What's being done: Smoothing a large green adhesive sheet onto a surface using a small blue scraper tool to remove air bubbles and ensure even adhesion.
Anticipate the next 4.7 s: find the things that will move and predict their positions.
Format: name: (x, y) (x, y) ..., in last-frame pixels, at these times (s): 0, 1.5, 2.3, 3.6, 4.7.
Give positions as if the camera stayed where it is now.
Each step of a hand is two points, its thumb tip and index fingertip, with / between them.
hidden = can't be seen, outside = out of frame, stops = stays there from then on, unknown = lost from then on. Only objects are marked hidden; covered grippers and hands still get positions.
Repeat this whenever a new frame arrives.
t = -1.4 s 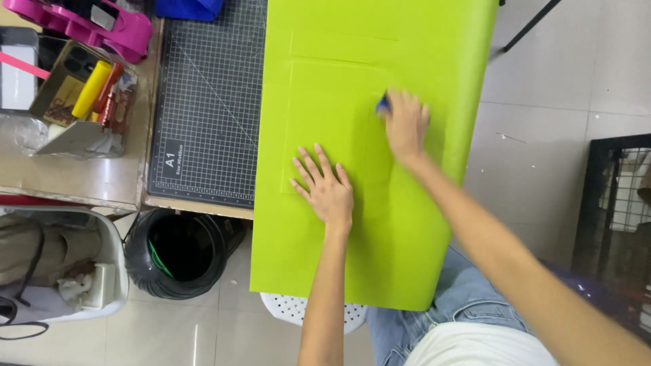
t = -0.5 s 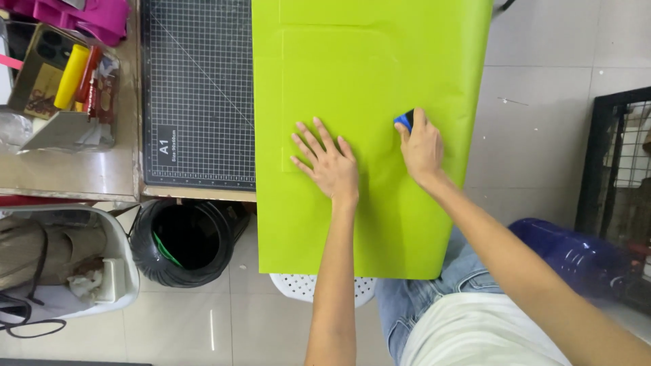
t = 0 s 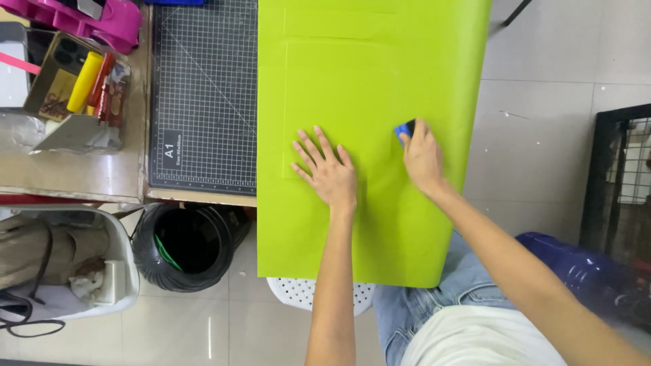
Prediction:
small blue and black scraper: (405, 130) (395, 62) (378, 65) (377, 144) (354, 146)
left hand: (339, 149)/(317, 129) (338, 146)/(314, 128) (338, 148)/(315, 128) (311, 162)/(292, 145) (299, 175)/(273, 173)
right hand: (402, 135)/(415, 124) (397, 65)/(394, 53) (379, 67)/(378, 61) (383, 142)/(374, 135) (341, 156)/(328, 156)

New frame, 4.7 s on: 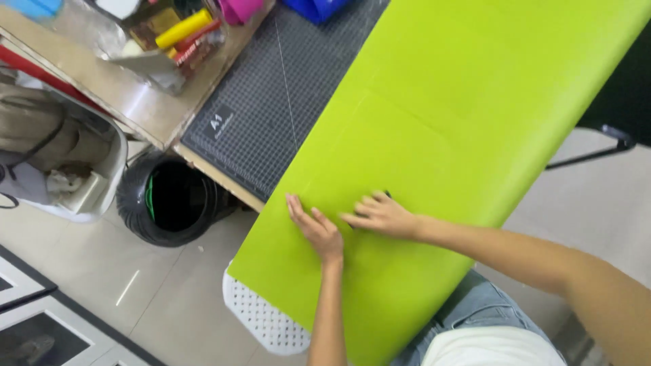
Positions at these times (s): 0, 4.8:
large lime green adhesive sheet: (437, 142) (513, 129)
small blue and black scraper: (370, 208) outside
left hand: (311, 208)/(291, 194) (401, 257)/(403, 250)
right hand: (354, 210)/(344, 204) (456, 126)/(466, 106)

